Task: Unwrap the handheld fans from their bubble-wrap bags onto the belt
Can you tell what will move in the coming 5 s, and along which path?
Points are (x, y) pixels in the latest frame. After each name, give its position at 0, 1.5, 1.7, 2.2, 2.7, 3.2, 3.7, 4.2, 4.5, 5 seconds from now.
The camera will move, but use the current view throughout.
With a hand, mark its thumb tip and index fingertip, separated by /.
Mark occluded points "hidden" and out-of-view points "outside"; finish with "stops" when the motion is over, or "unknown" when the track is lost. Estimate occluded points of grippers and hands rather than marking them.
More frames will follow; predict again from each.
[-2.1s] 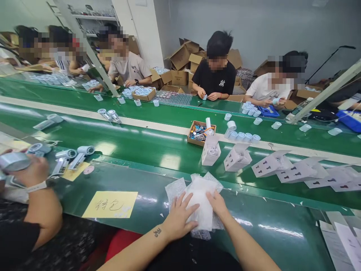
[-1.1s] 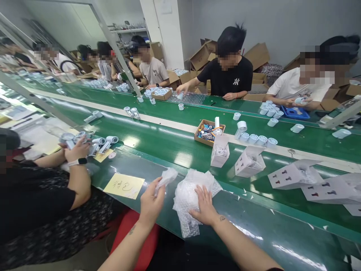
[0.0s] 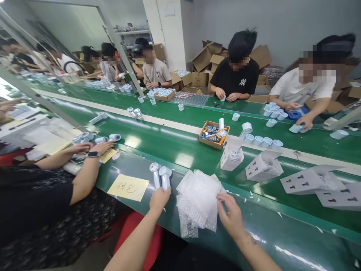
light blue handheld fan: (165, 178) (227, 245) (232, 248) (240, 260) (258, 270) outside (269, 234) (271, 221) (278, 205) (268, 218)
bubble-wrap bag: hidden hidden (216, 197) (228, 197) (245, 222) outside (269, 234) (271, 221) (278, 205) (268, 218)
small white product box: hidden hidden hidden hidden hidden hidden outside (327, 259) (251, 207) (248, 204)
left hand: (169, 185)/(168, 194) (219, 213)/(214, 209) (208, 203)/(210, 203) (224, 220)/(228, 224) (247, 236)/(248, 243) outside/(284, 227) (266, 211)/(254, 208) (267, 198)/(252, 197) (265, 190)/(258, 189) (274, 249)/(277, 224)
right hand: (219, 201)/(217, 198) (224, 239)/(223, 218) (228, 237)/(229, 220) (239, 241)/(240, 227) (255, 243)/(256, 250) outside outside (350, 268)/(344, 238) (272, 228)/(280, 206) (268, 230)/(273, 213)

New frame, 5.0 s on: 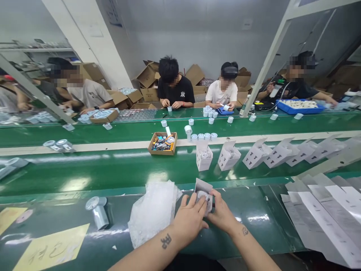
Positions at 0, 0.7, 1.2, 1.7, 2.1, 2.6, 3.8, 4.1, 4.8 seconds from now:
light blue handheld fan: (98, 212) (91, 215) (173, 203) (184, 238) (194, 221) (194, 237) (177, 249) (192, 253) (224, 205)
bubble-wrap bag: hidden hidden hidden hidden hidden (165, 208) (187, 232) (189, 250) (222, 201)
bubble-wrap bag: hidden hidden hidden (154, 192) (192, 213) stops
small white product box: (204, 197) (173, 159) (197, 156) stops
pile of bubble-wrap bags: (152, 213) (152, 213) (152, 213) (152, 213) (155, 224) (153, 217) stops
left hand: (210, 226)/(210, 203) (99, 216)/(96, 222) (156, 232)/(159, 221) (151, 205)/(150, 208) (162, 192)/(164, 193) (168, 225)/(169, 227) (173, 225)/(175, 227) (180, 240)/(182, 244) (212, 206)/(219, 208)
right hand: (205, 212)/(207, 196) (172, 164)/(175, 152) (167, 193)/(169, 195) (185, 229)/(183, 224) (190, 210)/(191, 214) (189, 226)/(188, 225) (190, 256)/outside (201, 261)/outside (237, 198)/(231, 206)

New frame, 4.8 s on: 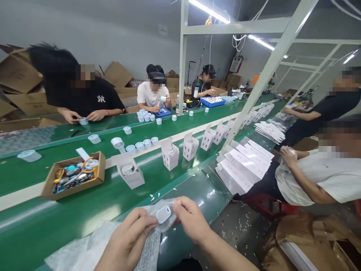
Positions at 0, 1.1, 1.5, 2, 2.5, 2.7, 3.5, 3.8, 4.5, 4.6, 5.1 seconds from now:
light blue handheld fan: (164, 215) (129, 222) (115, 224) (149, 229) hidden hidden hidden hidden hidden hidden hidden
bubble-wrap bag: (160, 215) (127, 220) (115, 222) (151, 226) hidden hidden hidden hidden hidden hidden hidden
bubble-wrap bag: (149, 251) (149, 251) (149, 251) (149, 251) (149, 251) (149, 251) (143, 232) (131, 234) hidden hidden hidden
small white product box: hidden (204, 182) (128, 245) (137, 234) (100, 253) (93, 203) (99, 181) stops
pile of bubble-wrap bags: (90, 250) (90, 250) (90, 250) (90, 250) (90, 250) (90, 250) (90, 250) (90, 250) outside outside outside
right hand: (172, 202)/(172, 211) (203, 183)/(199, 172) (137, 245)/(137, 216) (137, 256)/(133, 232) (132, 254)/(118, 246) (112, 207)/(109, 187) (175, 217)/(175, 197) (140, 238)/(141, 236) (119, 262)/(119, 261) (124, 258)/(122, 260) outside/(114, 237)

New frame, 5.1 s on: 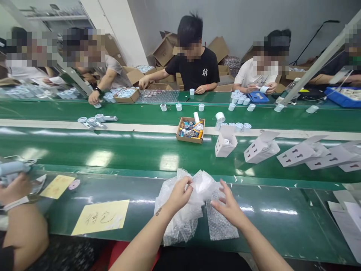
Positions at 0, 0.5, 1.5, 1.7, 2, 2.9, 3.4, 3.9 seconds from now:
bubble-wrap bag: (205, 186) (227, 216) (210, 202) (227, 211) (221, 192) (228, 209) (221, 223) (214, 216)
right hand: (210, 205)/(216, 183) (227, 170)/(231, 171) (221, 207)/(210, 194) (222, 194)/(213, 184) (224, 180)/(221, 176) (244, 206)/(236, 190) (226, 231)/(224, 222) (241, 208)/(244, 208)

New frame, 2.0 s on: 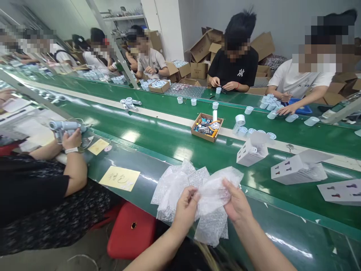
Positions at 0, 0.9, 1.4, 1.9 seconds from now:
bubble-wrap bag: (217, 190) (218, 208) (206, 216) (202, 208)
left hand: (202, 196)/(199, 191) (201, 206)/(197, 196) (210, 220)/(208, 196) (203, 205)/(200, 204)
right hand: (222, 180)/(222, 176) (236, 211)/(234, 195) (209, 225)/(209, 216) (231, 211)/(236, 214)

